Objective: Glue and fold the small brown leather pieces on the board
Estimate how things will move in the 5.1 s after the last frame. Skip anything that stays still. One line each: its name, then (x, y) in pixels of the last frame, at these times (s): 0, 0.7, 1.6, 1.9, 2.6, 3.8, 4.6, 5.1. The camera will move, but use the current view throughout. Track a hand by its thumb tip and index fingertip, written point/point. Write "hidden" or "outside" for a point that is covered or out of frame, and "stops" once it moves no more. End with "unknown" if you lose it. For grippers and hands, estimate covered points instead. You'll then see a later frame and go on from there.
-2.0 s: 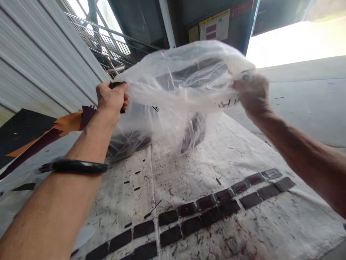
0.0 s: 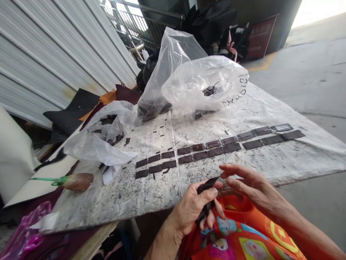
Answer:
stack of small brown leather pieces: (207, 199) (199, 195) hidden hidden (197, 164) hidden hidden (194, 171)
small brown leather rectangle: hidden (219, 175) (198, 148) stops
left hand: (219, 189)/(224, 187) (210, 185)/(217, 191) (192, 171)/(196, 147) (191, 169)/(194, 146) (187, 168)/(193, 150) (185, 171)/(193, 149) (186, 168)/(193, 149) (182, 175)/(194, 154)
right hand: (227, 179)/(220, 170) (224, 168)/(227, 173) (203, 147)/(205, 148) (202, 147)/(204, 148) (204, 148)/(204, 149) (204, 142)/(208, 148) (208, 155)/(199, 147) (202, 154)/(193, 148)

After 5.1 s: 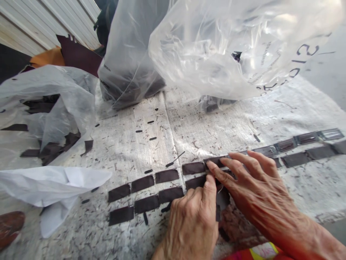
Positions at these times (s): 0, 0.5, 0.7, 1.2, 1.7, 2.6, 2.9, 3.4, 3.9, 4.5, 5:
stack of small brown leather pieces: (218, 211) (218, 206) (219, 205) (211, 218) (231, 239) (248, 211) (241, 192) (242, 220) hidden hidden hidden
small brown leather rectangle: hidden hidden hidden hidden hidden (244, 165) (251, 183) (248, 170) (238, 156) stops
left hand: (196, 213)/(214, 177) (195, 211)/(215, 185) (196, 212)/(215, 187) (241, 217)/(240, 213) (262, 235)/(252, 250) (245, 203)/(246, 175) (240, 188)/(246, 179) (235, 207)/(245, 206) (244, 196)/(246, 197) (236, 192)/(239, 195) (242, 190)/(241, 192)
right hand: (229, 180)/(211, 167) (228, 184)/(211, 168) (226, 183)/(211, 168) (230, 188)/(221, 172) (254, 215)/(243, 213) (265, 162)/(260, 161) (267, 174)/(262, 173) (267, 161)/(265, 160) (256, 150)/(254, 149) (256, 153)/(255, 150) (254, 154)/(252, 151)

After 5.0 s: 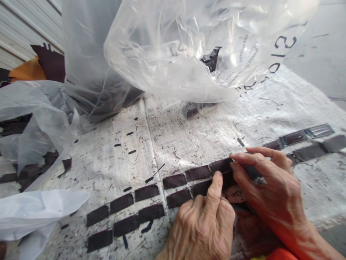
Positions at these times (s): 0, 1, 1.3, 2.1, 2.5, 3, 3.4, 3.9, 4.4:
left hand: (220, 210)/(224, 207) (215, 207)/(219, 205) (214, 202)/(219, 200) (210, 202)/(220, 203) (215, 210)/(223, 205) (218, 213)/(225, 209) (214, 211)/(223, 205) stops
right hand: (237, 164)/(234, 161) (237, 161)/(234, 158) (253, 164)/(246, 157) (248, 170)/(235, 164) (223, 166)/(234, 164) (222, 163)/(233, 162) (232, 158)/(234, 158) (218, 165)/(221, 170) (216, 165)/(222, 169)

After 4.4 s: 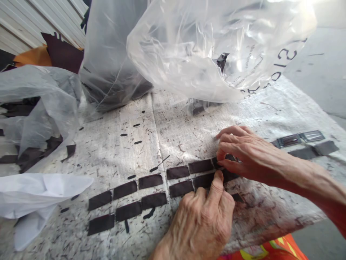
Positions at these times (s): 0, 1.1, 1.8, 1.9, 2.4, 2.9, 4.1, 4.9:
small brown leather rectangle: hidden hidden hidden hidden hidden hidden (254, 159) (248, 152)
left hand: (216, 201)/(224, 196) (217, 200)/(223, 195) (215, 199)/(222, 195) (215, 199)/(221, 195) (215, 200)/(221, 198) (201, 205)/(221, 202) (242, 184)/(251, 171) (232, 172)/(244, 158)
right hand: (218, 159)/(224, 163) (240, 168)/(223, 163) (236, 173)/(221, 161) (240, 172)/(224, 160) (240, 171)/(221, 163) (238, 180)/(223, 170) (261, 155)/(256, 160) (252, 150)/(252, 159)

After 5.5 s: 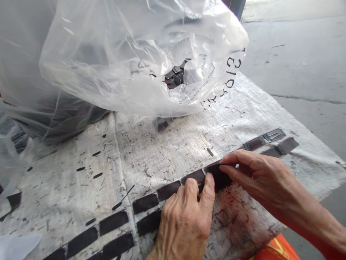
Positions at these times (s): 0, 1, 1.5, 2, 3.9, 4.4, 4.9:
right hand: (225, 166)/(222, 170) (231, 160)/(222, 153) (249, 169)/(234, 159) (240, 182)/(225, 171) outside/(198, 213) unknown

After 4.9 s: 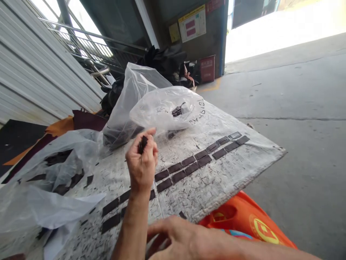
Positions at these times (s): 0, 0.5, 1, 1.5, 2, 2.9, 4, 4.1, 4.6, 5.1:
stack of small brown leather pieces: (143, 144) (217, 175) (213, 166) (210, 173) (211, 168) (213, 161) stops
small brown leather rectangle: hidden hidden (222, 159) (223, 156) (213, 145) stops
left hand: (155, 136)/(157, 130) (233, 178)/(219, 163) (228, 162)/(229, 169) (218, 173)/(220, 181) (208, 158)/(214, 148) (203, 161)/(209, 149) (202, 163)/(209, 150) (202, 163)/(209, 150) (201, 163)/(208, 149) (203, 160)/(209, 149)

